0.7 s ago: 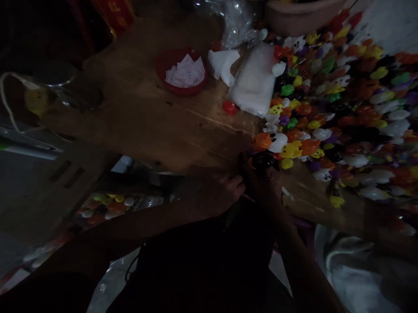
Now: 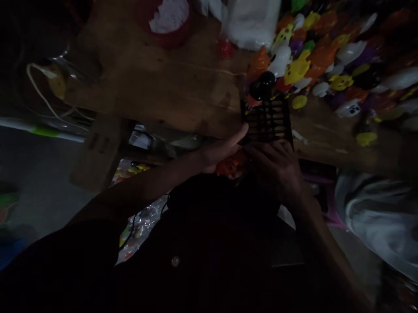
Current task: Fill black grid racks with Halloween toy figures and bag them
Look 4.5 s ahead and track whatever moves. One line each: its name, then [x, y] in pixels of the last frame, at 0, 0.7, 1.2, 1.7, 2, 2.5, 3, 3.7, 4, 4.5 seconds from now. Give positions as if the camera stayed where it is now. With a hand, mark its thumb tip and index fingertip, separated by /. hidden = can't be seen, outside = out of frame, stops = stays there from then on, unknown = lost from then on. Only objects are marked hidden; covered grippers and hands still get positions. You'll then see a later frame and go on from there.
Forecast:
orange pumpkin toy: [226, 168] [297, 102] [302, 98] [287, 91] stops
orange pumpkin toy: [236, 163] [316, 103] [321, 98] hidden hidden hidden hidden hidden hidden hidden
left hand: [250, 122]/[253, 165] [282, 84]/[297, 57] [271, 87]/[288, 67] [285, 120]/[326, 21] [287, 98]/[308, 79] [288, 101]/[298, 91] [286, 102]/[301, 87] [293, 91]/[296, 86] [293, 91]/[293, 88] [289, 80]/[286, 86]
right hand: [252, 161]/[237, 149] [272, 108]/[270, 115] [273, 103]/[270, 112] [262, 107]/[260, 114] [256, 112]/[255, 115] [393, 120]/[376, 120] [394, 109]/[384, 102] [335, 115]/[310, 122] [312, 121]/[305, 122] [283, 103]/[276, 105]

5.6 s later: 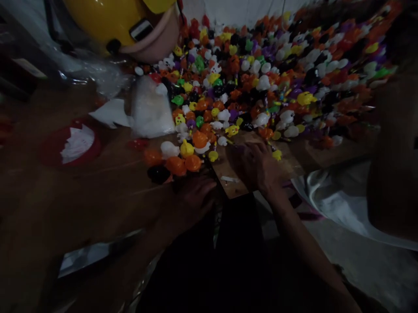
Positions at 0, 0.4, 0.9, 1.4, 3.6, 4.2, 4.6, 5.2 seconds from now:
white ghost toy with purple base: [249, 165] [251, 181] [234, 178] [222, 148] [212, 143] stops
orange pumpkin toy with yellow base: hidden hidden hidden hidden hidden [268, 131] [220, 169] [178, 175]
left hand: [210, 196]/[216, 186] [231, 187]/[232, 182] [216, 197]/[221, 194] [197, 161]/[196, 150] [191, 209]/[193, 196] [202, 190]/[198, 179] [186, 191]/[189, 183] [190, 185]/[189, 177]
right hand: [243, 154]/[240, 144] [248, 187]/[251, 154] [215, 188]/[220, 181] [207, 160]/[209, 157] [269, 148]/[263, 145] [282, 138]/[280, 139] [227, 181]/[229, 180] [192, 187]/[195, 183]

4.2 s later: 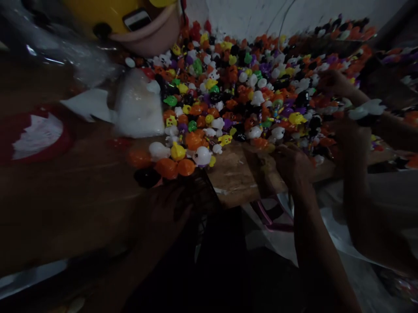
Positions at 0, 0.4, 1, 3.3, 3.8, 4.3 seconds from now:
orange pumpkin toy with yellow base: [260, 143] [212, 182] [168, 184] [154, 189] stops
left hand: [188, 200]/[184, 187] [170, 201]/[174, 192] [175, 192]/[175, 184] [171, 193]/[172, 187] [170, 190]/[171, 183] [174, 188]/[172, 183]
right hand: [273, 152]/[271, 152] [216, 194]/[217, 191] [177, 197]/[181, 192] [222, 169]/[217, 165] [244, 123]/[250, 114] [198, 190]/[190, 184]

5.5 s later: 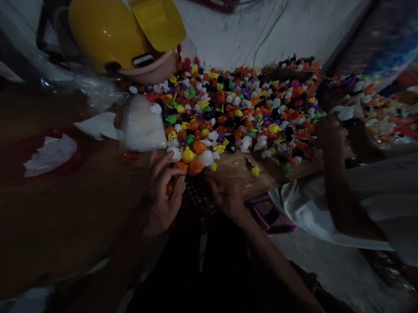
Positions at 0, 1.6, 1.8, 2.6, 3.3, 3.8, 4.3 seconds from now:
white ghost toy: hidden [220, 186] [215, 186] [190, 187] [185, 182] [185, 182] [187, 179]
left hand: [182, 176]/[186, 174] [183, 178]/[188, 172] [182, 176]/[188, 171] [180, 178]/[189, 171] [180, 177]/[189, 169] [180, 174]/[189, 168] [196, 185]/[196, 170]
right hand: [212, 175]/[204, 172] [224, 181]/[214, 174] unknown

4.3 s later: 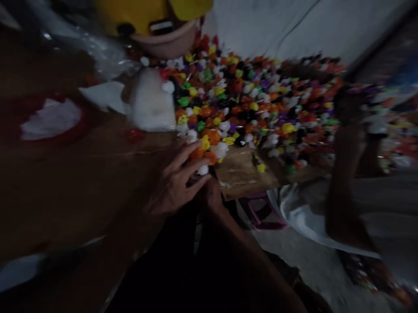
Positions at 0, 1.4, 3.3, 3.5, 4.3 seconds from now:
orange pumpkin toy with green base: hidden hidden [228, 161] [224, 161] [212, 162]
left hand: [208, 174]/[210, 159] [204, 168]/[209, 156] [195, 171]/[199, 162] [195, 171]/[200, 162] [210, 176]/[203, 164]

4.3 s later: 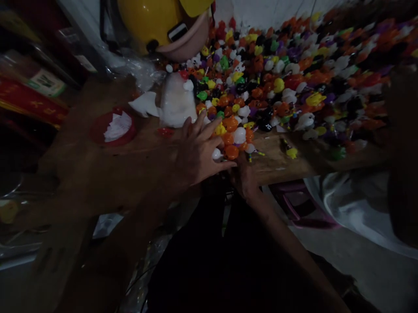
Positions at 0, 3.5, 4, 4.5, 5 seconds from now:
orange pumpkin toy with green base: [231, 151] hidden hidden [216, 145] [216, 145]
left hand: [228, 163]/[220, 152] [211, 159]/[213, 150] [232, 145]/[239, 137] [214, 152]/[220, 143] [216, 152]/[219, 145]
right hand: [226, 165]/[222, 161] [208, 142]/[208, 140] [269, 118]/[263, 122] unknown

